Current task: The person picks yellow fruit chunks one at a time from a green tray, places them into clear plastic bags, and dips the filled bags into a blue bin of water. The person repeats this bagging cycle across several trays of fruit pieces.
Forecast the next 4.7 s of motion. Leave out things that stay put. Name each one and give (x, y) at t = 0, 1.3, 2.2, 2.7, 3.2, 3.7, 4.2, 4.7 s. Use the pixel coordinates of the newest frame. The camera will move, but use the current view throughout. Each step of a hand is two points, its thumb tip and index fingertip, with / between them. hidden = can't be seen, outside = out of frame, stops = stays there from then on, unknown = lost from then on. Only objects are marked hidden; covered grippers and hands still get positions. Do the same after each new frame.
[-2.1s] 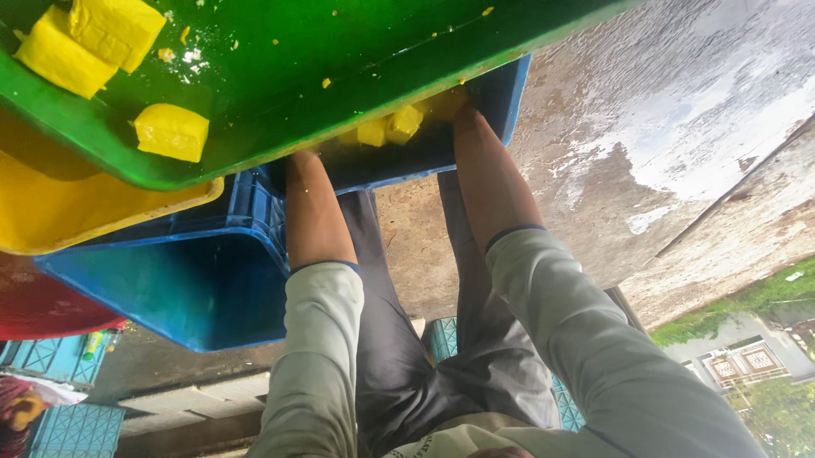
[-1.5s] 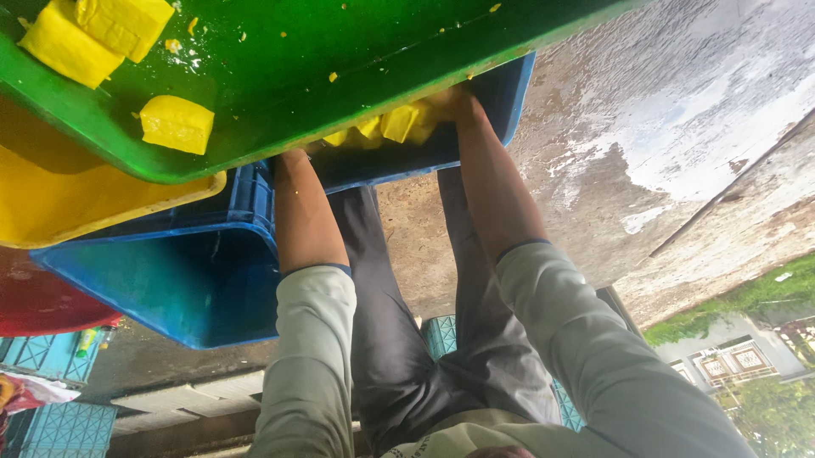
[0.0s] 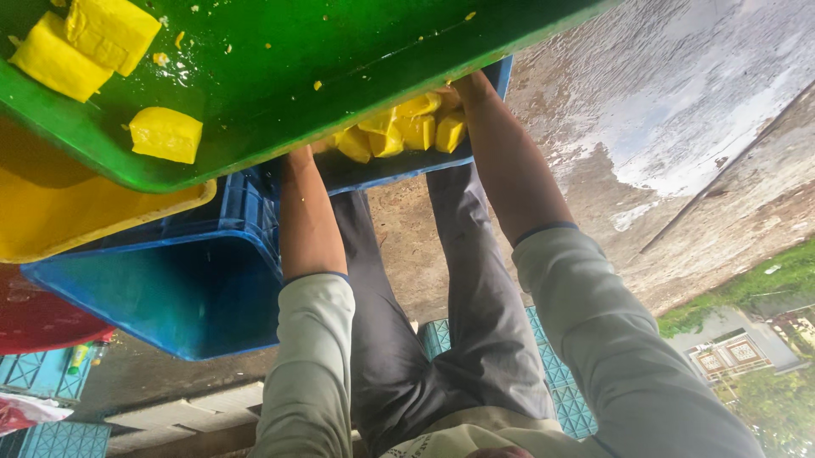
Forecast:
handful of yellow chunks: (397, 130) (348, 141) outside hidden hidden hidden hidden hidden
left hand: (291, 63)/(295, 57) (242, 61)/(275, 55) outside (322, 155)/(318, 136) (278, 156)/(244, 123) (278, 97)/(265, 93) (284, 86)/(280, 87) (277, 84)/(268, 85)
right hand: (402, 63)/(407, 38) (363, 71)/(336, 96) outside (504, 33)/(505, 17) (402, 56)/(409, 33) (399, 65)/(388, 38) (386, 71)/(373, 38) (377, 81)/(368, 50)

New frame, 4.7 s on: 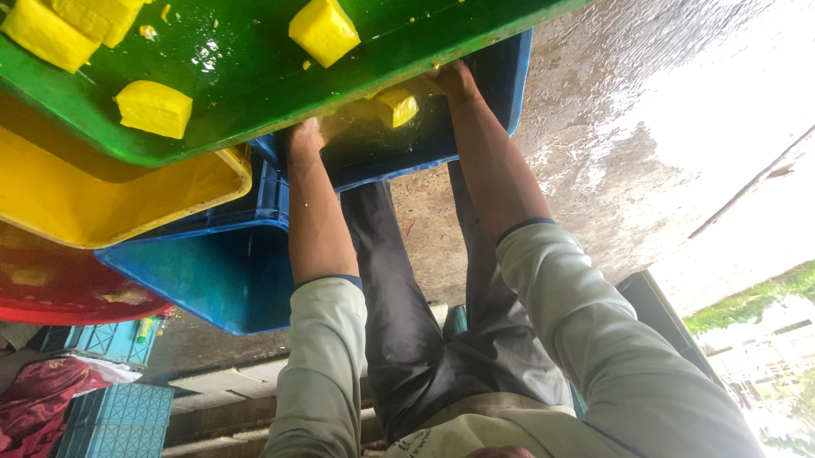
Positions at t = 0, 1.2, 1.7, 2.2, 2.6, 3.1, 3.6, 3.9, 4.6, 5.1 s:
handful of yellow chunks: (388, 107) (377, 117) (389, 121) (331, 172) (147, 28) outside outside outside outside hidden
left hand: (310, 69)/(302, 71) (321, 82)/(340, 75) (357, 88)/(354, 73) (277, 118)/(286, 86) (38, 21)/outside (194, 23)/outside (285, 127)/(276, 111) (296, 132)/(290, 116) (331, 72)/(277, 54) (329, 45)/(294, 46)
right hand: (408, 60)/(399, 28) (393, 86)/(391, 61) (390, 83)/(377, 91) (378, 112)/(352, 97) outside outside outside outside (439, 46)/(446, 21) (397, 1)/outside

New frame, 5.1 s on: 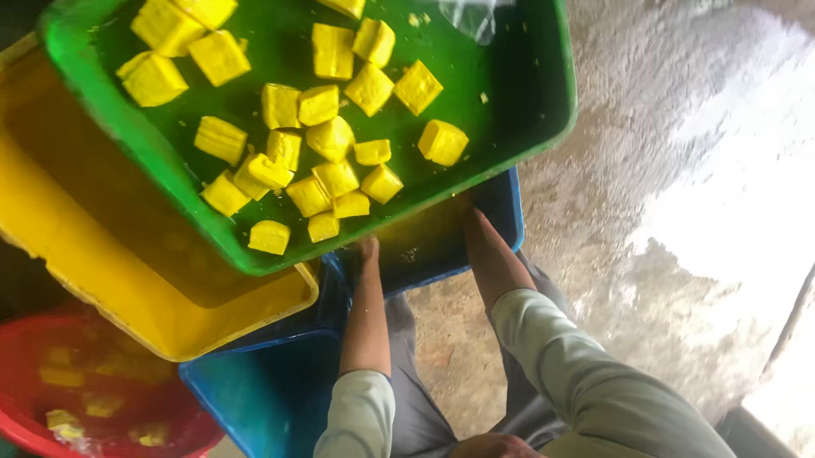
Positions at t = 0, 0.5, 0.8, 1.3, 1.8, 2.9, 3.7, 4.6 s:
left hand: (379, 211)/(353, 214) (368, 204)/(345, 207) (362, 211)/(340, 214) (368, 211)/(348, 215) (364, 217)/(346, 220) (363, 235)/(352, 239) (370, 238)/(369, 238) (374, 235)/(370, 233)
right hand: (427, 180)/(428, 167) (428, 195)/(430, 182) (426, 203)/(428, 190) (424, 202)/(426, 189) (422, 206)/(424, 193) (413, 229)/(413, 218) (414, 225)/(413, 211) (418, 222)/(414, 204)

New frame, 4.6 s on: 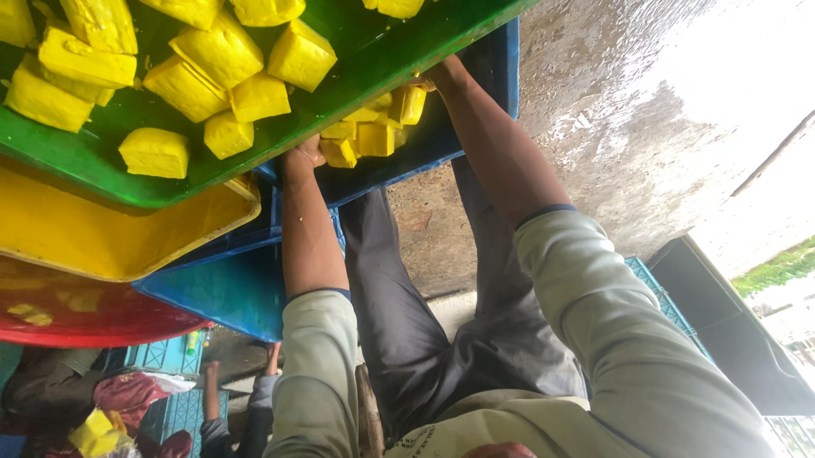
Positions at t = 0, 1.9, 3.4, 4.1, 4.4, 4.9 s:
handful of yellow chunks: (369, 127) outside hidden hidden hidden hidden
clear plastic bag: hidden hidden (437, 386) outside (280, 439) outside
left hand: (317, 94)/(314, 89) outside (373, 350)/(309, 321) outside (261, 445)/(243, 423) outside

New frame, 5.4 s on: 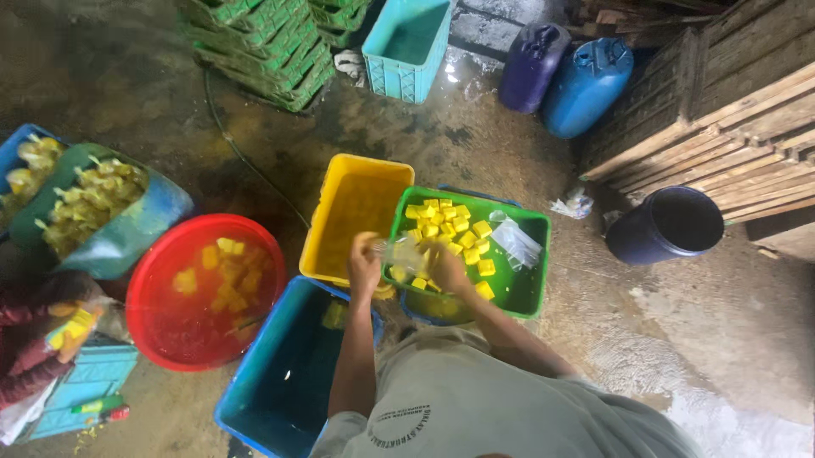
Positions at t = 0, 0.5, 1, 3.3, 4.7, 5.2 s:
yellow chunk: (484, 291) (484, 291) (484, 291) hidden (466, 339) hidden
clear plastic bag: (402, 256) (431, 293) (453, 359) (405, 396) (487, 314) (489, 311)
left hand: (384, 257)/(377, 237) (412, 298)/(410, 282) (435, 363)/(437, 347) (399, 398)/(392, 395) (484, 317)/(480, 306) (486, 317)/(480, 305)
right hand: (434, 251)/(430, 240) (441, 269)/(444, 250) (469, 358)/(468, 342) unknown

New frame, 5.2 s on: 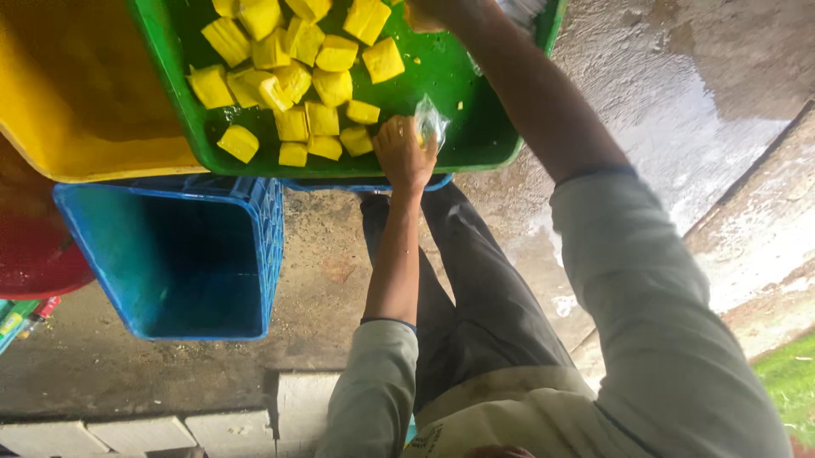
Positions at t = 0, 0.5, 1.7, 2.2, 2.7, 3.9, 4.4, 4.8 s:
clear plastic bag: (428, 125) (419, 136) (437, 156) (427, 162) (414, 160) (426, 154) (423, 153) (429, 149)
yellow chunk: (383, 60) (383, 60) (383, 60) (399, 62) (414, 64) hidden hidden hidden
left hand: (425, 136)/(412, 119) (415, 141)/(401, 115) (441, 156)/(433, 135) (423, 149)/(421, 126) (388, 168)/(387, 141) (426, 168)/(415, 134) (419, 165)/(414, 136) (429, 163)/(411, 132)

